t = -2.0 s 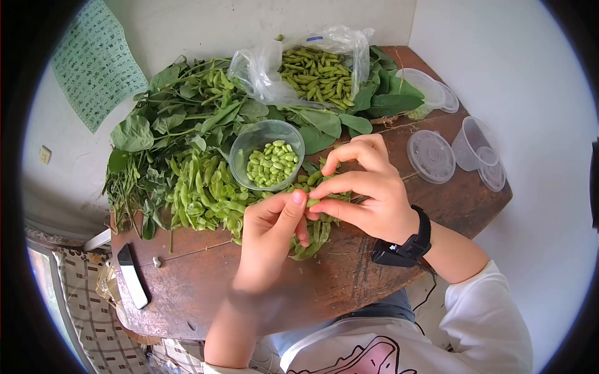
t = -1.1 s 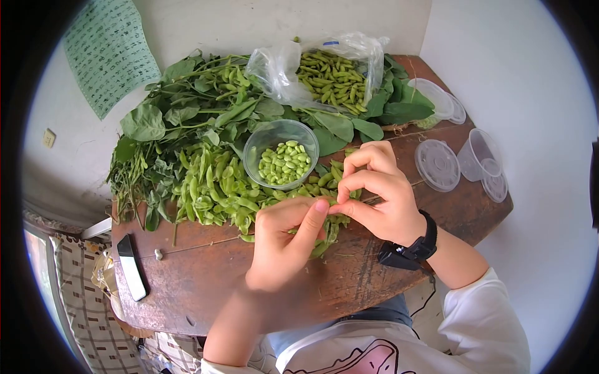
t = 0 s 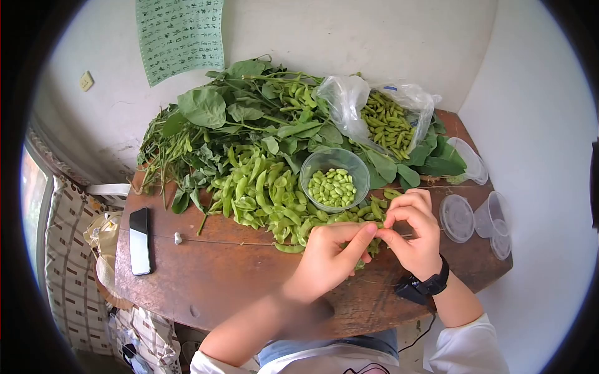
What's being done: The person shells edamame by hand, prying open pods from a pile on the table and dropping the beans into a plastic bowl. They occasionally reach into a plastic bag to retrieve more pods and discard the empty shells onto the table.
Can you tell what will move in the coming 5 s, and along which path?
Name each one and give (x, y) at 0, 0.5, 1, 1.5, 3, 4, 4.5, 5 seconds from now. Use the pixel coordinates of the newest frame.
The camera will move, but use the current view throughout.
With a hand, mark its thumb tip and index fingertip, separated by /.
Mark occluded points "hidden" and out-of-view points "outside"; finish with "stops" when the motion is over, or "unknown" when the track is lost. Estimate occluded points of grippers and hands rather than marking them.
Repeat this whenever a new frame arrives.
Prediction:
green edamame pod: (378, 226) (377, 235) (370, 239) (369, 221) (375, 227) (377, 228) (376, 228) (378, 240)
left hand: (373, 229)/(378, 238) (373, 229)/(380, 243) (366, 230)/(368, 241) (361, 218)/(371, 222) (374, 233)/(374, 228) (371, 229)/(369, 227) (374, 232)/(369, 225) (376, 243)/(372, 238)
right hand: (378, 230)/(390, 223) (380, 233)/(388, 230) (374, 241)/(379, 234) (374, 241)/(384, 236) (388, 226)/(385, 223) (387, 227)/(384, 223) (384, 230)/(382, 221) (383, 232)/(372, 234)

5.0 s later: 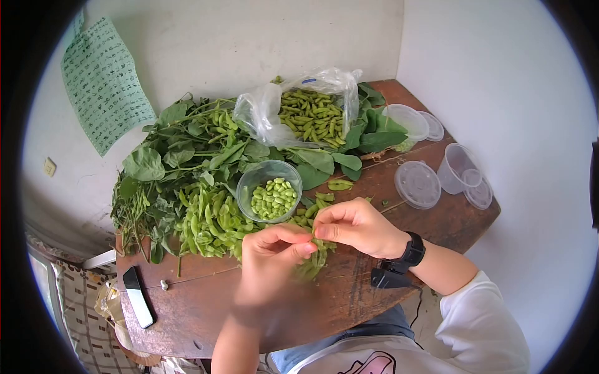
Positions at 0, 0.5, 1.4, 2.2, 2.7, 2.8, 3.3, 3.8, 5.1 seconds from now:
green edamame pod: (315, 240) (310, 228) (311, 231) (313, 229) (314, 221) (319, 214) hidden hidden hidden
green edamame pod: hidden hidden hidden hidden hidden hidden (315, 232) (313, 221) (326, 255)
left hand: (312, 244)/(307, 240) (313, 236)/(301, 226) (309, 238)/(307, 229) (313, 240)/(303, 209) (272, 215)/(265, 205) (268, 213)/(262, 205) (259, 212)/(255, 199) (305, 231)/(302, 223) (317, 252)/(321, 250)
right hand: (317, 231)/(311, 235) (319, 229)/(316, 224) (316, 229)/(319, 222) (322, 219)/(318, 214) (319, 220)/(314, 212) (324, 213)/(319, 206) (323, 241)/(328, 229) (322, 221)/(319, 212) (334, 248)/(323, 250)

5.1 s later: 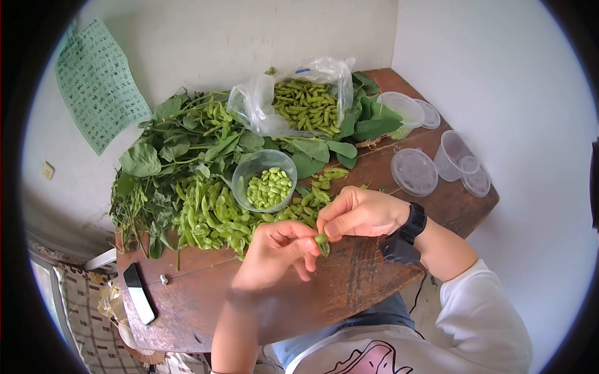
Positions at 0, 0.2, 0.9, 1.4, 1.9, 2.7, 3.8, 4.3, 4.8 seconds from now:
green edamame pod: (322, 243) (309, 214) (305, 205) (302, 212) (309, 215) hidden hidden hidden hidden
left hand: (313, 240)/(316, 238) (293, 214)/(308, 218) (306, 217)/(298, 205) (296, 216)/(299, 210) (311, 223)/(303, 218) (307, 228)/(300, 231) (307, 231)/(301, 234) (312, 236)/(307, 239) (311, 227)/(309, 225)
right hand: (330, 236)/(318, 238) (319, 208)/(309, 206) (313, 212)/(308, 200) (315, 215)/(310, 203) (312, 217)/(303, 208) (309, 224)/(293, 194) (308, 226)/(297, 182) (307, 232)/(293, 186) (309, 223)/(297, 181)

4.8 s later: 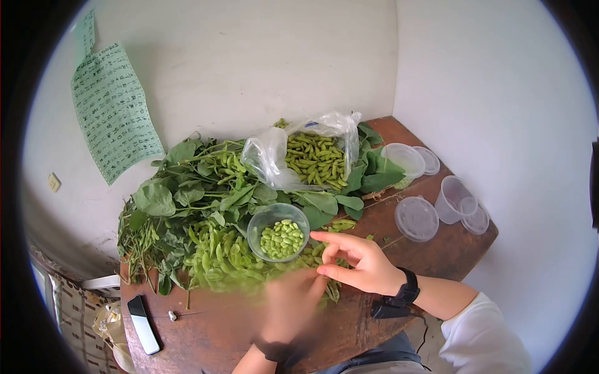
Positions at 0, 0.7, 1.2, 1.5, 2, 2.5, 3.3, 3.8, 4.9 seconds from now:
green edamame pod: hidden hidden hidden hidden hidden hidden (306, 264) (311, 280) (312, 277)
left hand: (324, 276)/(321, 273) (333, 283)/(330, 289) (325, 277)/(324, 282) (328, 277)/(329, 279) (322, 271)/(314, 269) (311, 267)/(310, 258) (303, 272)/(300, 263) (304, 287)/(300, 280) (311, 286)/(302, 283)
right hand: (323, 272)/(311, 235) (331, 273)/(311, 243) (333, 267)/(313, 242) (339, 269)/(317, 248) (294, 234)/(273, 218) (302, 151)/(301, 147) (318, 265)/(308, 256) (321, 281)/(315, 272) (324, 276)/(320, 268)

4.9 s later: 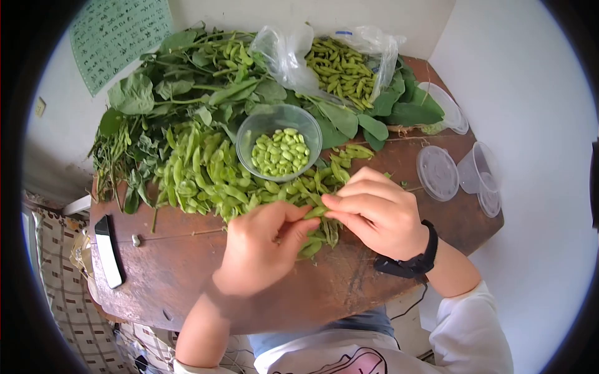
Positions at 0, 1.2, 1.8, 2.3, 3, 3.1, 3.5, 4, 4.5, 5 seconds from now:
green edamame pod: (315, 212) (314, 213) (326, 232) (325, 236) (313, 221) (312, 222) (304, 221) (309, 208) (321, 210) (327, 215)
left hand: (311, 223)/(299, 217) (309, 218)/(309, 206) (316, 223)/(317, 218) (313, 226)/(315, 221) (318, 232)/(315, 209) (314, 234)/(314, 210) (304, 232)/(304, 211) (314, 221)/(310, 197) (315, 220)/(304, 184) (317, 223)/(317, 197)
right hand: (333, 213)/(332, 201) (329, 222)/(328, 212) (329, 232)/(326, 227) (326, 229)/(316, 230) (324, 232)/(328, 221) (324, 234)/(327, 218) (320, 232)/(322, 220) (324, 217)/(331, 212) (330, 206)/(328, 200) (331, 204)/(318, 208)

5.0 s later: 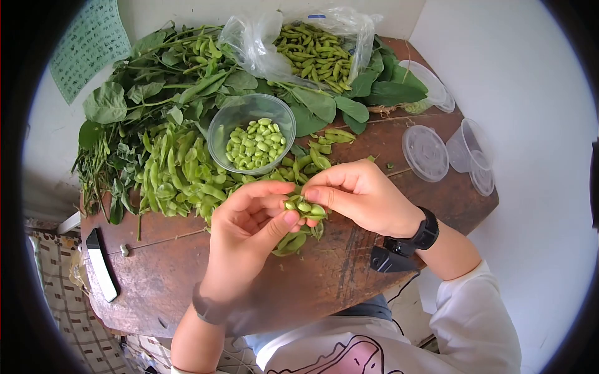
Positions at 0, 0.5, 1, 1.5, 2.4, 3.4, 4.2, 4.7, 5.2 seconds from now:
green edamame pod: hidden hidden hidden hidden hidden hidden (316, 166) (309, 183) (300, 190)
left hand: (295, 216)/(293, 187) (289, 212)/(290, 190) (228, 142)/(218, 118) (309, 204)/(312, 189) (303, 208)/(293, 193) (301, 206)/(289, 198) (235, 155)/(231, 125) (297, 200)/(292, 184) (290, 205)/(288, 195)
right hand: (309, 194)/(297, 199) (309, 200)/(297, 204) (320, 183)/(318, 182) (325, 191)/(329, 184) (316, 199)/(317, 191) (318, 200)/(318, 189) (330, 167)/(329, 160) (314, 195)/(305, 170) (314, 195)/(295, 163)

